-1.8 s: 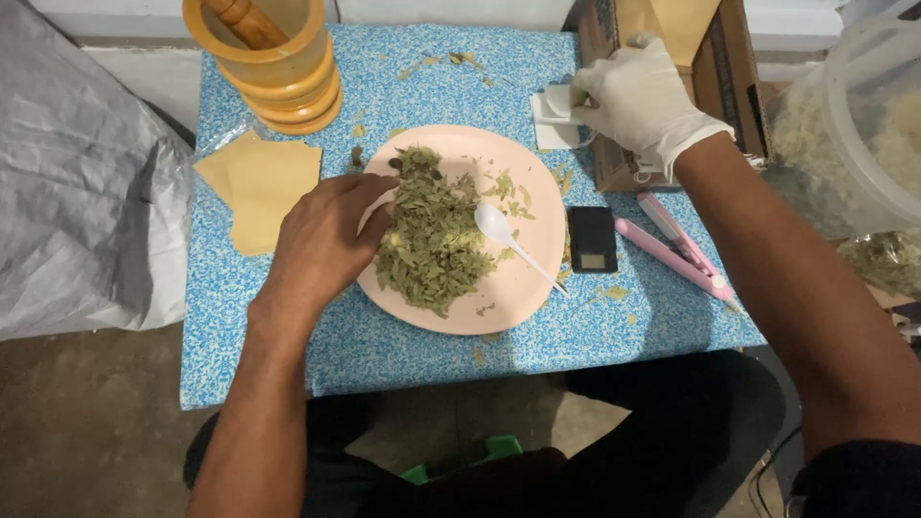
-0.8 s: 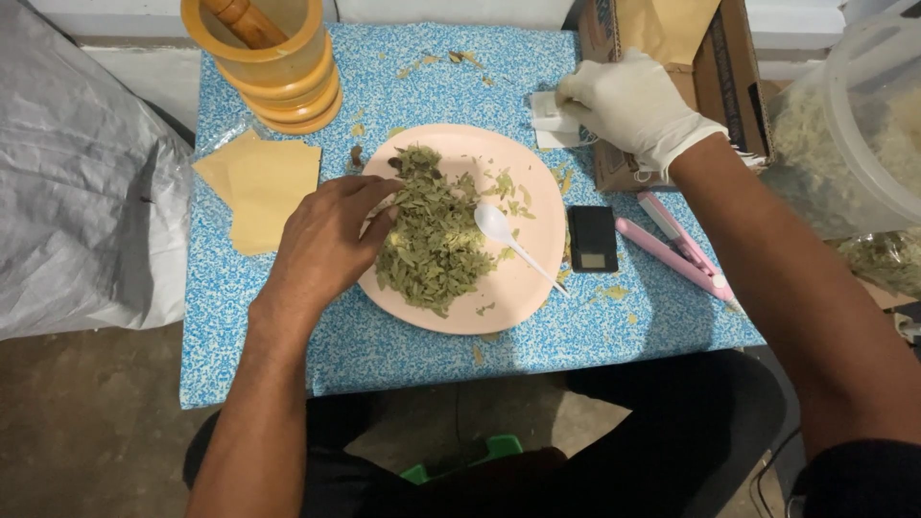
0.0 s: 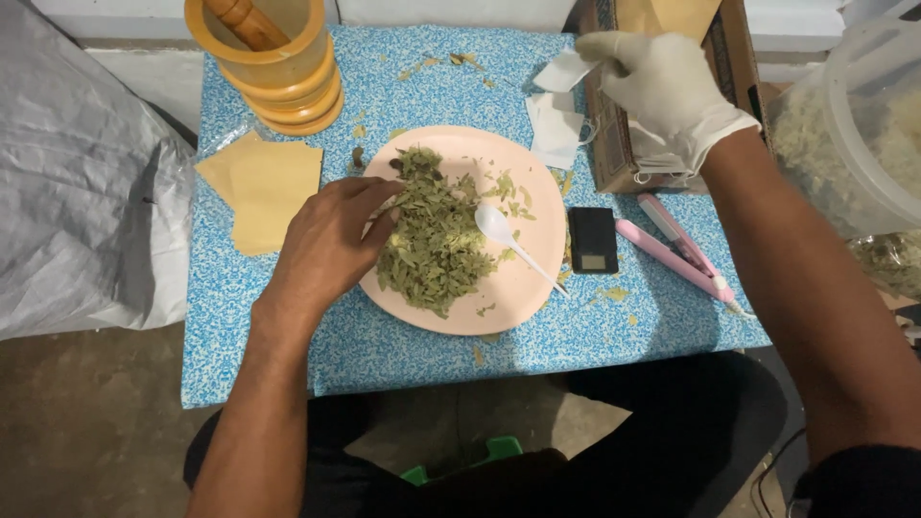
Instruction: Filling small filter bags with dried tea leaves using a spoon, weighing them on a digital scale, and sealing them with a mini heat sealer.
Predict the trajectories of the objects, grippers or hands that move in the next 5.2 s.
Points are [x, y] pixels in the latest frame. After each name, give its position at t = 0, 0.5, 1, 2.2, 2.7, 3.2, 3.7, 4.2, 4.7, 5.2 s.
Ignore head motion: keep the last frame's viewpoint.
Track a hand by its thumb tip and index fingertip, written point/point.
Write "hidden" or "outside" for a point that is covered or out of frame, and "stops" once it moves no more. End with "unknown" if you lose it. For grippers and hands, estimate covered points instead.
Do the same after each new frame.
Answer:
small white filter bag: [563, 70] [516, 91] [451, 214] [456, 215] [456, 215] [455, 220] [395, 180] [406, 187] [415, 197] [417, 209]
white plastic spoon: [514, 245] [514, 245] [514, 245] hidden hidden hidden [512, 242] [520, 228] [534, 273] [508, 247]
left hand: [394, 213]/[401, 189] [424, 198]/[429, 158] [472, 224]/[463, 197] [462, 218]/[462, 201] [481, 235]/[461, 155] [464, 232]/[463, 167] [404, 200]/[383, 127] [415, 204]/[396, 137] [421, 213]/[410, 150] [420, 227]/[414, 162]
right hand: [613, 62]/[581, 43] [589, 107]/[562, 69] [506, 222]/[467, 180] [485, 219]/[473, 201] [489, 219]/[468, 197] [483, 232]/[459, 206] [530, 247]/[536, 236] [541, 213]/[547, 216] [598, 243]/[582, 270] [518, 257]/[506, 231]

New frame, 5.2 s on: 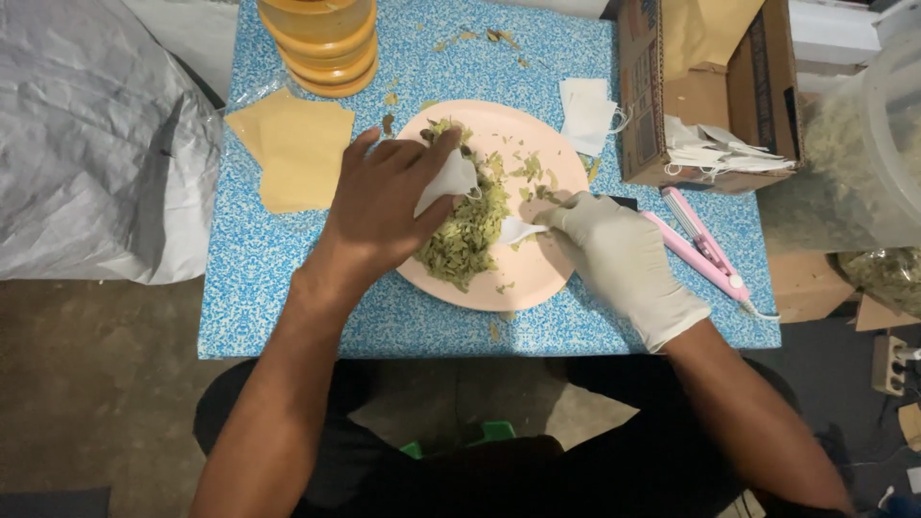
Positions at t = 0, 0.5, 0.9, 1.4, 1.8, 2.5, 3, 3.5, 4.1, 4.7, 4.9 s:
small white filter bag: [450, 180] [456, 195] [457, 194] [460, 195] [464, 195] [467, 195] [466, 195] [468, 196] [469, 202] [458, 192] [460, 195]
white plastic spoon: [532, 229] [547, 219] [559, 220] [552, 207] [536, 213] [527, 219] [524, 218] [559, 200] [563, 194] [575, 183] [558, 189]
left hand: [452, 197]/[454, 130] [457, 214]/[462, 148] [458, 213]/[463, 150] [461, 214]/[466, 150] [462, 218]/[470, 154] [466, 216]/[475, 152] [469, 214]/[473, 148] [466, 216]/[472, 151] [470, 220]/[476, 160] [459, 213]/[463, 151] [462, 218]/[466, 155]
right hand: [543, 239]/[533, 212] [573, 223]/[559, 197] [603, 193]/[596, 171] [585, 191]/[575, 156] [571, 189]/[551, 177] [567, 197]/[546, 179] [556, 200]/[534, 188] [591, 175]/[566, 198] [603, 168]/[580, 180] [622, 153]/[597, 169] [602, 159]/[573, 175]

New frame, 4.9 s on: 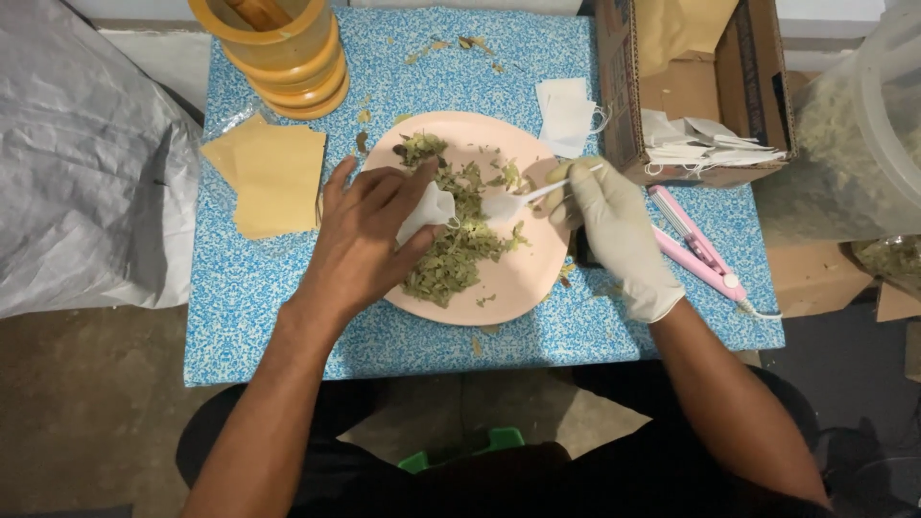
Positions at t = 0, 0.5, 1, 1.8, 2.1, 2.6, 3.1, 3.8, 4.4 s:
small white filter bag: [430, 210] [433, 213] [436, 218] [441, 227] [437, 223] [434, 210] [432, 210] [433, 212] [440, 217]
white plastic spoon: [532, 196] [514, 208] [541, 189] [525, 184] [517, 191] [540, 183] [525, 208] [501, 222] [553, 176]
left hand: [434, 232]/[432, 169] [432, 234]/[435, 172] [439, 238]/[441, 178] [448, 240]/[450, 180] [445, 236]/[447, 172] [440, 228]/[438, 163] [430, 231]/[434, 163] [433, 232]/[435, 165] [443, 237]/[443, 170]
right hand: [574, 162]/[548, 180] [550, 173]/[533, 190] [594, 148]/[561, 167] [589, 155]/[554, 165] [571, 182]/[543, 180] [599, 166]/[565, 169] [562, 171]/[540, 189] [532, 181]/[520, 205] [615, 136]/[579, 154]

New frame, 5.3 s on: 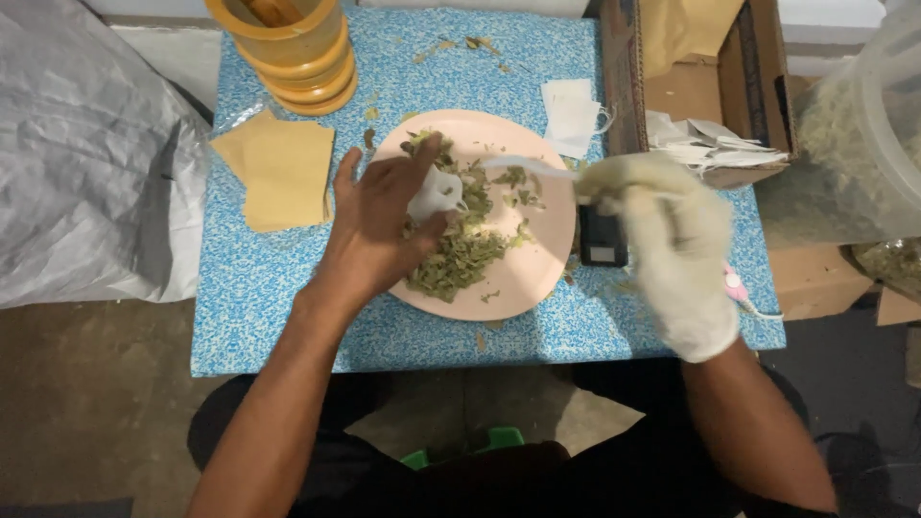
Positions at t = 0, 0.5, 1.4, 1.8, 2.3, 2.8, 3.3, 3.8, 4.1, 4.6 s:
small white filter bag: [436, 193] [399, 165] [412, 172] [410, 174] [414, 177] [411, 179] [416, 186] [446, 210] stops
white plastic spoon: [541, 168] [426, 279] [514, 266] [505, 258] [531, 265] [510, 272] [531, 255] [574, 203] [568, 178] [537, 190]
left hand: [441, 219]/[432, 143] [412, 188]/[387, 108] [426, 197]/[405, 119] [424, 198]/[401, 120] [426, 204]/[404, 123] [425, 206]/[403, 124] [426, 215]/[409, 129] [449, 239]/[446, 160] [456, 240]/[452, 162] [460, 232]/[456, 159]
right hand: [622, 183]/[581, 180] [471, 286]/[446, 285] [563, 274]/[540, 266] [542, 260]/[523, 260] [577, 266]/[555, 266] [542, 282]/[524, 281] [564, 254]/[552, 244] [624, 199]/[604, 200] [619, 171]/[595, 168] [584, 185]/[566, 180]

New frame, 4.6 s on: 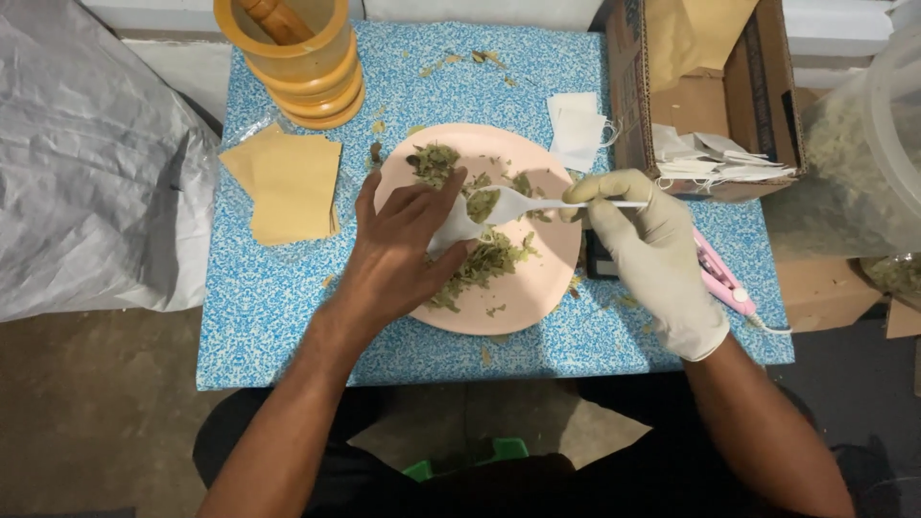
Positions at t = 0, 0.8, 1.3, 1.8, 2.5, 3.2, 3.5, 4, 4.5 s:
small white filter bag: [455, 226] [453, 222] [451, 207] [436, 199] [440, 205] [455, 221] [458, 225] [448, 209] [440, 204]
white plastic spoon: [544, 204] [538, 209] [569, 188] [561, 218] [529, 231] [571, 199] [547, 210] [560, 194] [541, 211]
left hand: [466, 244]/[462, 172] [466, 237]/[462, 165] [459, 230]/[452, 157] [444, 225]/[429, 146] [447, 232]/[436, 156] [463, 242]/[458, 171] [471, 241]/[465, 170] [454, 231]/[447, 160] [448, 228]/[434, 154]
right hand: [591, 200]/[573, 194] [583, 215]/[562, 208] [616, 193]/[596, 183] [599, 207]/[579, 202] [564, 218]/[546, 216] [617, 194]/[601, 188] [595, 209]/[572, 205] [609, 193]/[588, 189] [579, 207]/[561, 200]

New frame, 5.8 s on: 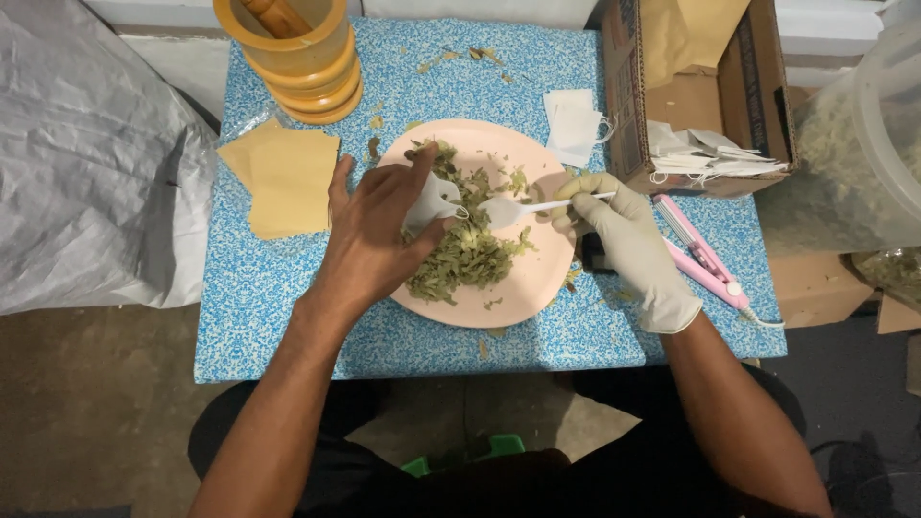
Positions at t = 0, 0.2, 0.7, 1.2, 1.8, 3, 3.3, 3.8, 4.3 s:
small white filter bag: [435, 201] [435, 203] [447, 213] [441, 203] [435, 200] [439, 207] [441, 209] [450, 217] [445, 209]
white plastic spoon: [535, 207] [537, 203] [541, 195] [552, 195] [526, 224] [532, 210] [552, 197] [541, 197] [552, 185]
left hand: [443, 224]/[429, 150] [443, 226]/[433, 154] [456, 233]/[451, 164] [451, 224]/[438, 152] [444, 224]/[430, 151] [447, 232]/[436, 158] [451, 230]/[440, 160] [463, 236]/[458, 168] [456, 227]/[447, 156]
right hand: [576, 199]/[559, 193] [579, 193]/[563, 191] [583, 193]/[569, 186] [599, 197]/[580, 189] [555, 216]/[539, 212] [572, 197]/[557, 192] [599, 189]/[583, 183] [588, 197]/[571, 193] [597, 203]/[577, 200]

